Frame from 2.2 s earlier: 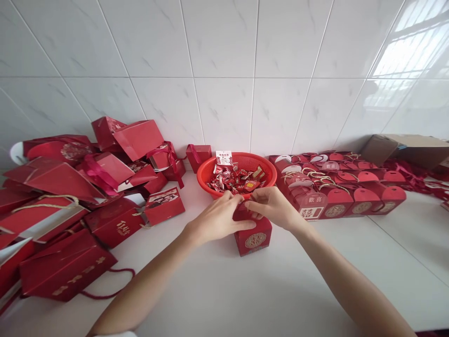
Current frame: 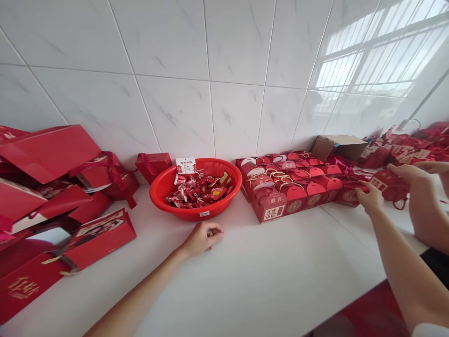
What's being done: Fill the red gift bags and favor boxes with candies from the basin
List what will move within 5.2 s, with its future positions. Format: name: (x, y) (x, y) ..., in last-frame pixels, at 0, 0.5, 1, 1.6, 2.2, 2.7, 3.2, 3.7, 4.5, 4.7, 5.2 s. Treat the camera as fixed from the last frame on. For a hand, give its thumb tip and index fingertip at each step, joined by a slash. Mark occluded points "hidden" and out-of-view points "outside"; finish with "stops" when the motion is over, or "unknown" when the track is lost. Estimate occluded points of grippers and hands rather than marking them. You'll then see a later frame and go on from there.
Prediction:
red favor box with gold cord: (25, 273) (25, 273) (25, 273) (25, 273) (25, 273) (56, 251) (89, 229) (211, 261) stops
left hand: (227, 236)/(222, 238) (227, 236)/(222, 238) (226, 238)/(224, 238) (186, 265)/(191, 258) (83, 238)/(74, 243) unknown

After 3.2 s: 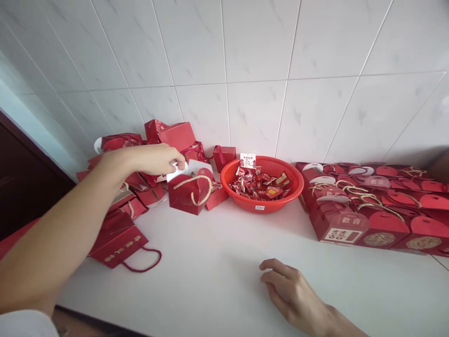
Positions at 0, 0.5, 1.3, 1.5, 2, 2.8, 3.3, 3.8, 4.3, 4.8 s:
red favor box with gold cord: (190, 189) (267, 247) (269, 248) (268, 248) (264, 248) (260, 236) stops
left hand: (171, 167)/(180, 171) (246, 216)/(263, 232) (268, 235)/(257, 232) (249, 260)/(268, 222) (241, 257)/(262, 211) (250, 231)/(254, 208) (245, 201)/(246, 198) (241, 195)/(243, 195) (241, 195)/(244, 195) (243, 191)/(243, 197)
right hand: (274, 282)/(262, 286) (291, 259)/(285, 233) (286, 246)/(289, 232) (287, 267)/(285, 223) (282, 261)/(282, 217) (291, 225)/(285, 215) (295, 223)/(284, 224) (289, 225)/(283, 237) (289, 228)/(282, 238) (291, 229)/(283, 239)

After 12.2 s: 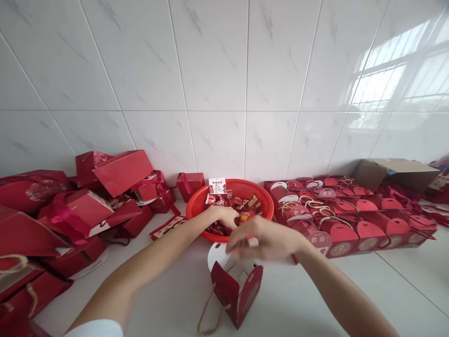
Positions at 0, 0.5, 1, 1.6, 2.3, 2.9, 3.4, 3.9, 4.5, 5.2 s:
handful of red wrapped candies: hidden (240, 200) (242, 200) (238, 207) (240, 203) (243, 196) (243, 194) (243, 193) (244, 193) (247, 191)
left hand: (245, 230)/(236, 224) (239, 235)/(234, 231) (236, 208)/(233, 212) (236, 201)/(234, 207) (242, 194)/(238, 202) (236, 191)/(232, 201) (226, 220)/(222, 212) (225, 202)/(229, 200) (228, 198)/(229, 197) (231, 202)/(231, 203)
right hand: (234, 257)/(230, 263) (241, 200)/(241, 203) (244, 198)/(244, 201) (238, 207)/(240, 208) (236, 203)/(241, 205) (242, 196)/(246, 198) (243, 193)/(246, 196) (243, 193)/(246, 196) (243, 193)/(248, 195) (246, 190)/(249, 193)

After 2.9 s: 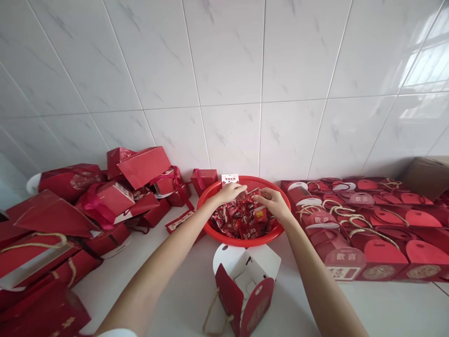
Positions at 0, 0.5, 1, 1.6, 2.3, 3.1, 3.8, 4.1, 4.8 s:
handful of red wrapped candies: (254, 195) (255, 193) (255, 192) (255, 191) (259, 190) (262, 189) (265, 189) (264, 193) (265, 193)
left hand: (247, 189)/(244, 200) (237, 218)/(234, 209) (236, 200)/(241, 198) (239, 196)/(241, 195) (242, 200)/(243, 201) (249, 206)/(249, 207) (252, 190)/(254, 193) (249, 195)/(255, 201) (243, 219)/(245, 217)
right hand: (252, 195)/(258, 197) (254, 192)/(258, 195) (254, 192)/(258, 195) (254, 192)/(260, 195) (258, 189)/(261, 192) (261, 187)/(263, 190) (263, 185)/(268, 187) (266, 184)/(271, 186) (267, 183)/(268, 186)

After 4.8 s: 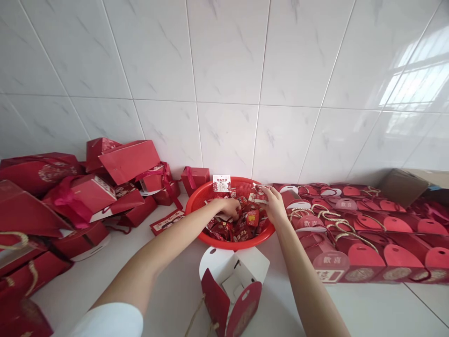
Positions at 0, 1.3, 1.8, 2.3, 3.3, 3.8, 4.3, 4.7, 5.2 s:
handful of red wrapped candies: (257, 196) (258, 196) (257, 197) (257, 197) (258, 196) (249, 226) (236, 253) (234, 254) (227, 290)
red and gold candy packet: hidden hidden (229, 222) (234, 206) (238, 210) (212, 255) (224, 304) (224, 304) hidden
left hand: (234, 221)/(236, 219) (228, 234)/(233, 228) (226, 234)/(233, 229) (243, 206)/(235, 204) (251, 202)/(238, 208) (224, 261)/(212, 265) (202, 313)/(210, 279) (201, 315)/(216, 272) (201, 315)/(212, 277)
right hand: (260, 185)/(261, 189) (259, 188)/(261, 191) (258, 187)/(260, 190) (258, 186)/(259, 188) (253, 189)/(257, 187) (244, 237)/(238, 229) (231, 265)/(221, 263) (228, 266)/(221, 267) (229, 271)/(219, 275)

